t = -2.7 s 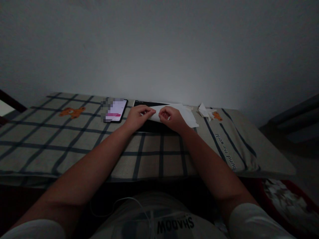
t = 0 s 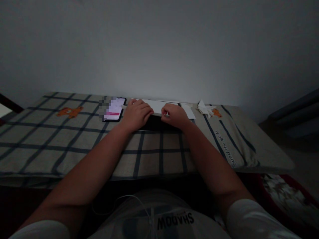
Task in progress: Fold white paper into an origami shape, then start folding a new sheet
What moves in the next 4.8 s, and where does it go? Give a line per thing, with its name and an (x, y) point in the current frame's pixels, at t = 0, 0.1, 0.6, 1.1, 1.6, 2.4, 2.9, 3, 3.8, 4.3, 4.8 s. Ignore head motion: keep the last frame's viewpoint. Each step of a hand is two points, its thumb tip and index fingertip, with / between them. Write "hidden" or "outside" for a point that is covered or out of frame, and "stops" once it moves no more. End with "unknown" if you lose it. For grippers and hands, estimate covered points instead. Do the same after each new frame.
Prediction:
white paper sheet with perforated edge: (156, 108) (152, 107) (148, 106) (142, 106) (139, 107) (154, 106) (158, 108) (154, 106) (153, 105) (169, 112) (169, 112)
left hand: (152, 113)/(153, 114) (150, 112)/(150, 113) (157, 117)/(156, 117) (150, 112)/(150, 113) (151, 112)/(150, 113) (150, 111)/(149, 112) (153, 112)/(152, 113) (150, 110)/(150, 111) (140, 101)/(139, 102) (153, 110)/(152, 112) (151, 108)/(151, 109)
right hand: (164, 116)/(163, 116) (166, 115)/(165, 115) (161, 118)/(160, 118) (168, 115)/(168, 115) (170, 109)/(169, 110) (169, 112)/(169, 114) (160, 113)/(162, 115) (163, 112)/(164, 114) (167, 111)/(170, 114) (154, 116)/(154, 118) (155, 112)/(155, 116)

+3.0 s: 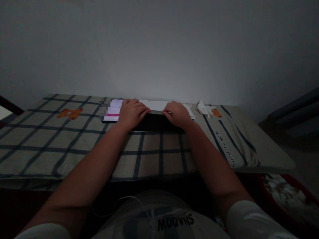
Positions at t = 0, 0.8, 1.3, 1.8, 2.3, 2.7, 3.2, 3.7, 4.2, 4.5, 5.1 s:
white paper sheet with perforated edge: (154, 107) (153, 106) (168, 113) stops
left hand: (150, 111)/(149, 112) (139, 102)/(138, 103) (152, 111)/(151, 113) (151, 109)/(150, 110) (154, 113)/(152, 116) (154, 113)/(151, 115) (154, 113)/(151, 115) (154, 113)/(153, 115) stops
right hand: (162, 113)/(164, 115) (167, 111)/(169, 114) (154, 117)/(154, 118) (154, 112)/(155, 116) (155, 111)/(154, 113) (156, 110)/(154, 112) (155, 113)/(152, 113) (156, 113)/(156, 113) (155, 115)/(155, 114) stops

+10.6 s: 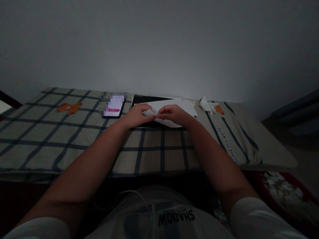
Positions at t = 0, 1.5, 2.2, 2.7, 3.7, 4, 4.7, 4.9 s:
left hand: (156, 117)/(155, 117) (156, 120)/(154, 118) (154, 122)/(154, 121) (154, 121)/(155, 120) (153, 120)/(153, 118) (153, 121)/(153, 119) (153, 120)/(154, 119) (152, 117)/(154, 110)

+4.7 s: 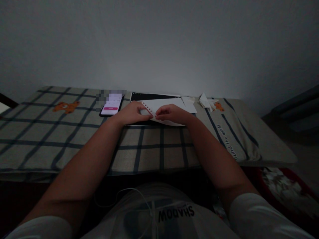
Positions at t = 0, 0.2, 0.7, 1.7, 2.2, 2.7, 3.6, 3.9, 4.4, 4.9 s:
left hand: (152, 118)/(153, 117) (150, 115)/(153, 108) (153, 118)/(152, 117) (153, 121)/(153, 120) (151, 120)/(153, 119) (152, 119)/(153, 118) (152, 120)/(153, 120) (153, 121)/(153, 120) (152, 121)/(153, 120) (155, 118)/(155, 115)

